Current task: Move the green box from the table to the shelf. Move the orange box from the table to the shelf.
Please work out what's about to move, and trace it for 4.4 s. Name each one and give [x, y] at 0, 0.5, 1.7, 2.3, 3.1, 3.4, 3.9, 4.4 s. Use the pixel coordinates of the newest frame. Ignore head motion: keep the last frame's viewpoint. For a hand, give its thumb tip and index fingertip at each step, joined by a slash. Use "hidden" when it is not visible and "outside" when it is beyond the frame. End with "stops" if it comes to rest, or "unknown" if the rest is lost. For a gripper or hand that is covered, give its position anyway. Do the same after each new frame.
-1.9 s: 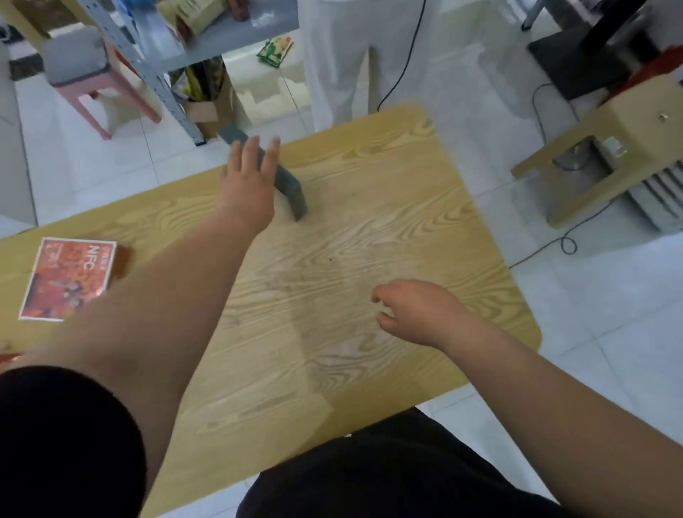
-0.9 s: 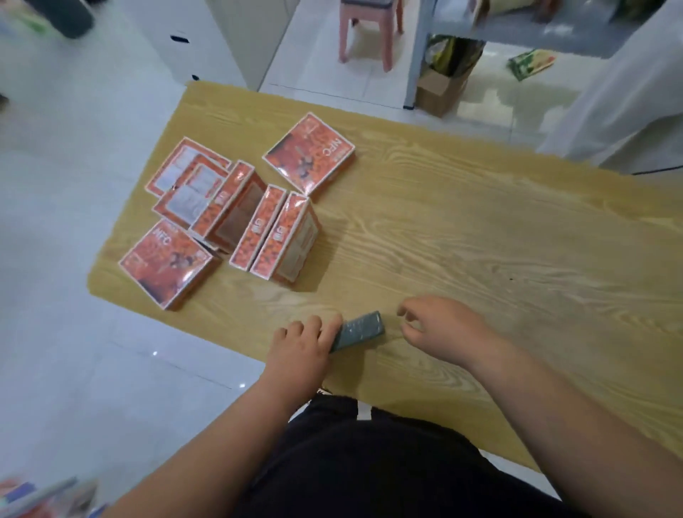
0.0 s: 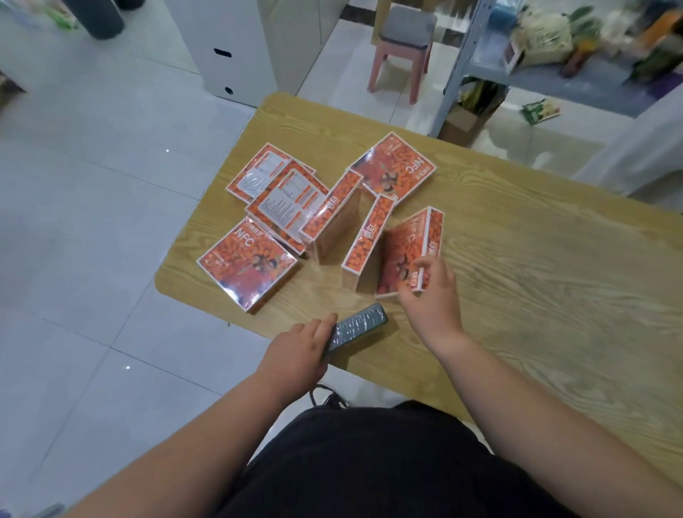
dark green box with gold lettering: [347, 332] [411, 341] outside hidden hidden hidden hidden hidden
orange NFC box: [411, 253] [481, 307] outside hidden hidden hidden hidden hidden
left hand: [322, 358]/[332, 317] [390, 384]/[401, 329] outside unknown
right hand: [403, 288]/[412, 265] [494, 359]/[507, 329] outside unknown

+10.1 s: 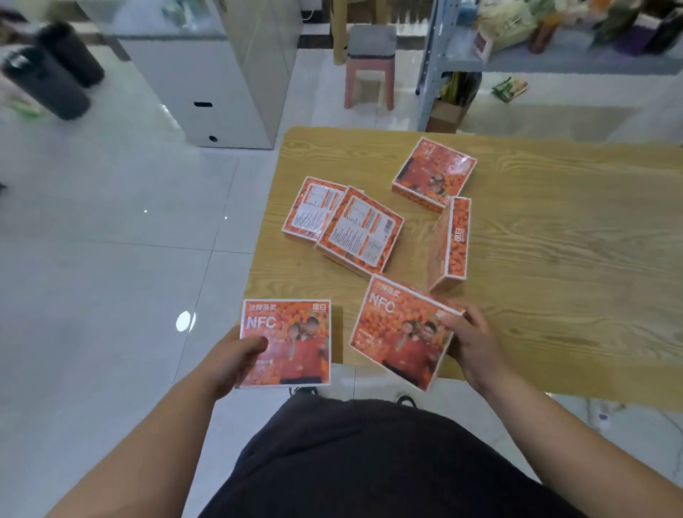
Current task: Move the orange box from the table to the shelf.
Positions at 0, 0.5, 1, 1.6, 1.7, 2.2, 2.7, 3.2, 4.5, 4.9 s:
orange NFC box: [285, 342] [240, 463] outside outside hidden hidden hidden hidden hidden hidden
orange NFC box: [406, 330] [336, 388] outside outside outside hidden hidden hidden hidden hidden
left hand: [264, 347]/[262, 341] [217, 476]/[220, 459] outside outside unknown
right hand: [437, 320]/[439, 312] [342, 316]/[335, 322] outside outside unknown

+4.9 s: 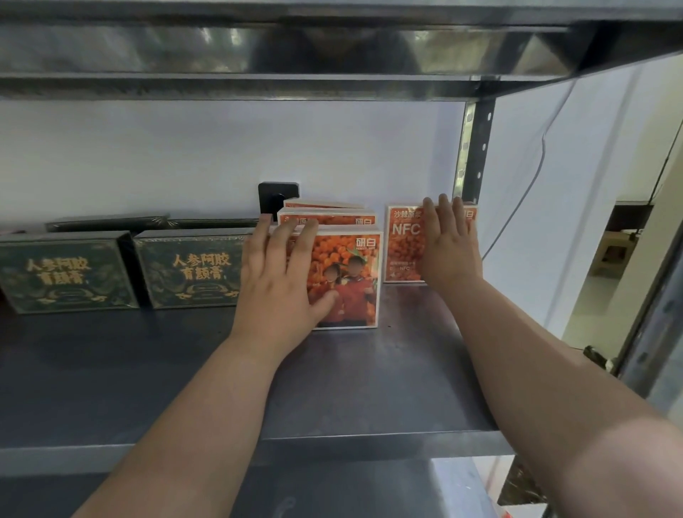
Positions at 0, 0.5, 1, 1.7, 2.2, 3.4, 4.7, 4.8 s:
orange NFC box: [326, 279] [320, 263] stops
left hand: [332, 291]/[304, 224] [320, 296]/[316, 277] [380, 484]/[381, 390] unknown
right hand: [427, 249]/[433, 201] [409, 304]/[424, 270] [427, 500]/[448, 422] unknown

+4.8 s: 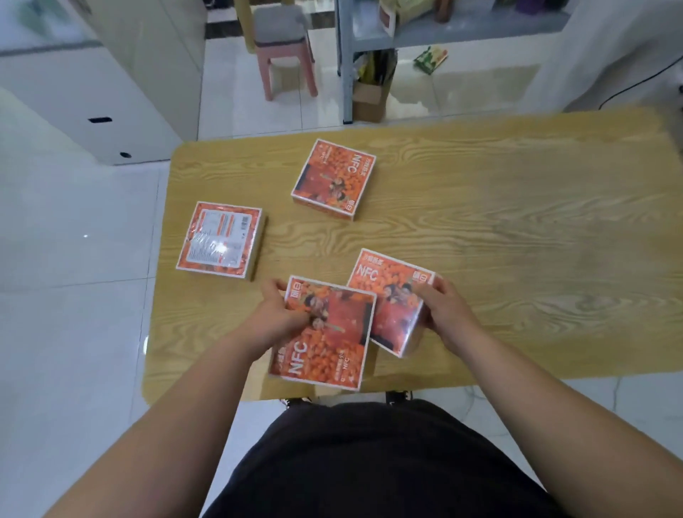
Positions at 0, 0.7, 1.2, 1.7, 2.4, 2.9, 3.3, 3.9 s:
orange NFC box: [324, 332] [215, 462] outside outside hidden hidden hidden hidden
orange NFC box: [392, 299] [279, 386] outside outside hidden hidden hidden hidden
left hand: [311, 318]/[290, 292] outside/[159, 478] outside outside unknown
right hand: [406, 287]/[411, 284] [266, 351]/[276, 345] outside outside unknown

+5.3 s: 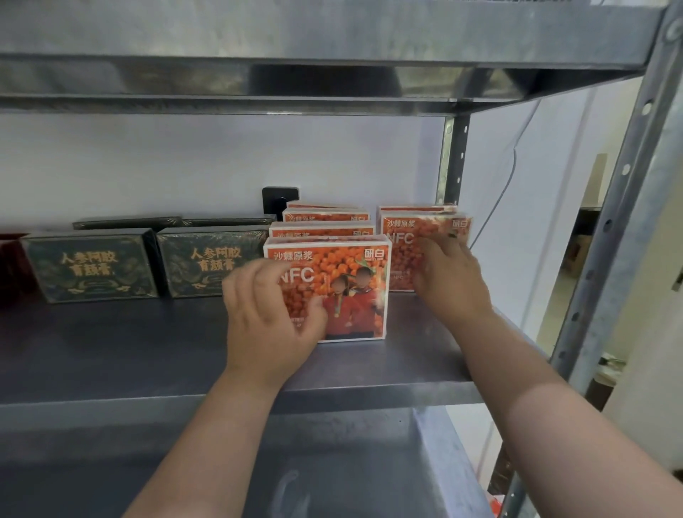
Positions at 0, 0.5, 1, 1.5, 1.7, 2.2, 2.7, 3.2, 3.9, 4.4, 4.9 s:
left hand: [311, 296]/[287, 267] [361, 451]/[362, 383] outside unknown
right hand: [420, 273]/[420, 243] [417, 424]/[427, 367] outside unknown

